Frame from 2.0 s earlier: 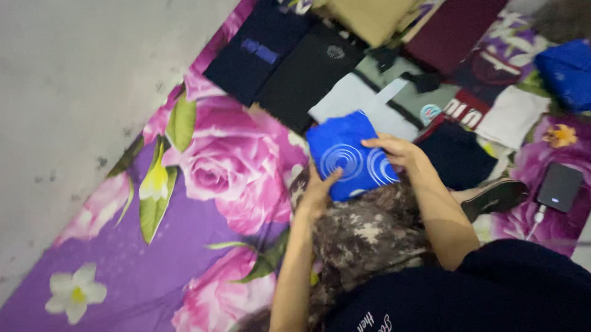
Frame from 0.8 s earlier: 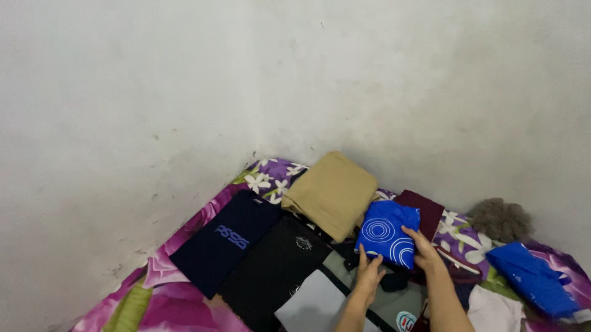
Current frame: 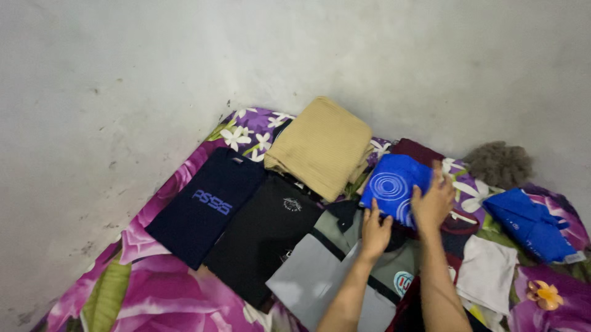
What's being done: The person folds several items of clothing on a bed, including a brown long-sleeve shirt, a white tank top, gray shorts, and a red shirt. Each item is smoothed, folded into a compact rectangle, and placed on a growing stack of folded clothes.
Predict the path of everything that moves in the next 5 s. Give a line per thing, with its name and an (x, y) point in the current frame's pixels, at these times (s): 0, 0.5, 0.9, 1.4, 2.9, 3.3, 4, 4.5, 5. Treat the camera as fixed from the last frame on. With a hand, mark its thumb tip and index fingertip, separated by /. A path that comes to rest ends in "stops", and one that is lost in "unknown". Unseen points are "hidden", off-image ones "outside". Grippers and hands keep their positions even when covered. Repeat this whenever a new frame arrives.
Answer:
blue folded garment with white circles: (397, 187) (393, 192) (413, 218) hidden hidden hidden hidden hidden hidden
left hand: (391, 215)/(373, 197) (367, 225)/(357, 211) (283, 259)/(282, 239) outside unknown
right hand: (415, 184)/(432, 163) (376, 198)/(381, 184) (319, 234)/(321, 219) outside unknown

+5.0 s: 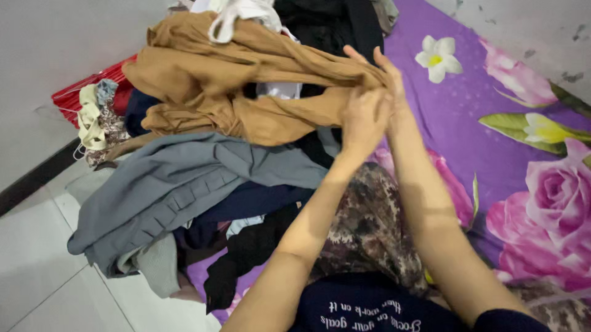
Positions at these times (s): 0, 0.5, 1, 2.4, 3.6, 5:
brown jogger pants: (249, 81) (264, 112) (396, 139) (500, 214) (470, 176) (466, 172)
off-white crumpled garment: (245, 14) (282, 33) (278, 64) stops
left hand: (388, 99)/(385, 94) (317, 67)/(301, 42) (260, 65)/(230, 47) (522, 163)/(524, 154) (417, 117)/(411, 118) (462, 101)/(452, 98)
right hand: (381, 48)/(343, 52) (343, 128)/(332, 126) (538, 125)/(533, 115) outside outside outside

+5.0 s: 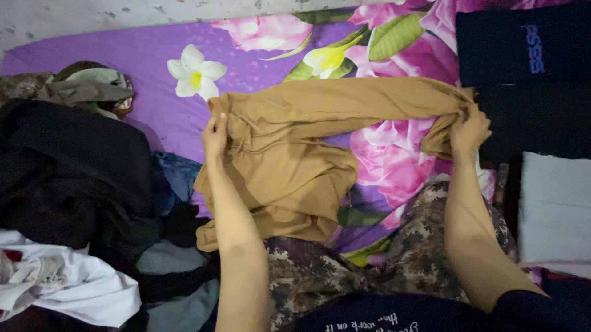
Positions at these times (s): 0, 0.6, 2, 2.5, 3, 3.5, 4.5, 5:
brown jogger pants: (291, 152) (257, 153) (275, 137) (275, 143) (262, 135) (280, 135) (274, 134) (282, 139)
left hand: (222, 112)/(216, 111) (172, 103)/(162, 98) (186, 182)/(182, 180) (187, 184)/(200, 179) (178, 187)/(204, 174) (191, 195)/(177, 193) (188, 204)/(165, 193) (191, 197)/(162, 185)
right hand: (456, 113)/(463, 102) (507, 61)/(506, 50) (368, 129)/(367, 131) (405, 170)/(415, 165) (329, 163)/(334, 153) (504, 102)/(500, 93) (506, 134)/(505, 145) (477, 117)/(495, 117)

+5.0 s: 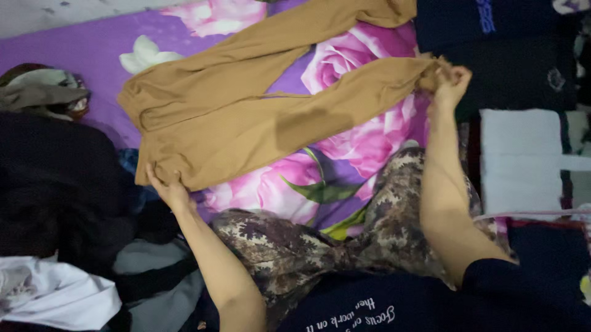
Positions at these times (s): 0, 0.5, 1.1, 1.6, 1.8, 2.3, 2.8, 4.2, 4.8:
brown jogger pants: (259, 103) (255, 106) (259, 108) (259, 102) (257, 104) (273, 105) (272, 97) (303, 122) (302, 118)
left hand: (179, 170)/(149, 161) (185, 193)/(163, 169) (201, 137)/(196, 125) (237, 91)/(234, 83) (238, 89)/(231, 80) (174, 89)/(171, 99) (170, 67)/(167, 64) (142, 199)/(140, 175) (268, 150)/(259, 137)
right hand: (438, 65)/(454, 63) (470, 48)/(480, 32) (416, 43)/(414, 38) (419, 58)/(419, 54) (405, 70)/(408, 59) (393, 43)/(391, 30) outside (476, 65)/(465, 55) (430, 81)/(453, 95)

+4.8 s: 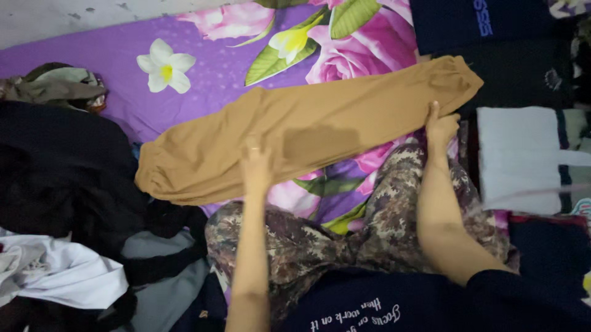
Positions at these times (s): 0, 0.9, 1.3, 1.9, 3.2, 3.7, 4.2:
brown jogger pants: (309, 129) (309, 128) (335, 111) (304, 114) (277, 123) stops
left hand: (277, 158)/(269, 146) (302, 131)/(296, 120) (340, 117)/(332, 96) (245, 128)/(236, 121) (286, 133)/(277, 121) (259, 123)/(247, 106) (251, 131)/(237, 113)
right hand: (432, 98)/(455, 111) (440, 83)/(428, 79) (502, 53)/(494, 37) (379, 60)/(378, 65) (353, 136)/(356, 127) (300, 106)/(296, 88) (287, 124)/(275, 112)

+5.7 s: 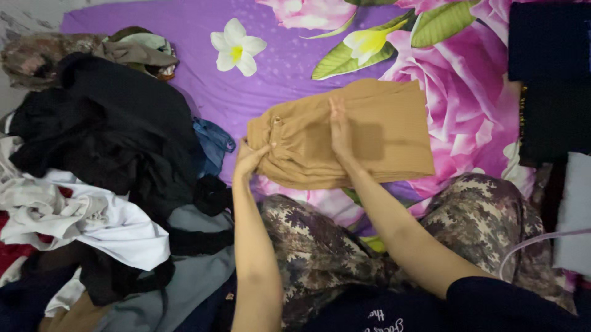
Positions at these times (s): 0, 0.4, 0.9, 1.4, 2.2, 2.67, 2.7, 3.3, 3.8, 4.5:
brown jogger pants: (342, 134) (371, 130) (379, 126) (372, 124) (375, 134) (370, 125) (370, 127) (382, 147) (437, 140) outside
left hand: (274, 145)/(252, 134) (346, 127)/(315, 96) (400, 125)/(397, 117) (383, 147)/(377, 124) (363, 105)/(358, 86) (349, 151)/(326, 137) (350, 151)/(329, 140) (373, 145)/(375, 137) (389, 138)/(399, 133) outside
right hand: (338, 115)/(335, 100) (358, 116)/(340, 116) (432, 119)/(402, 114) (406, 120)/(409, 107) (377, 131)/(380, 110) (383, 138)/(391, 117) (385, 142)/(394, 120) (420, 153)/(405, 147) (454, 143)/(434, 132) outside

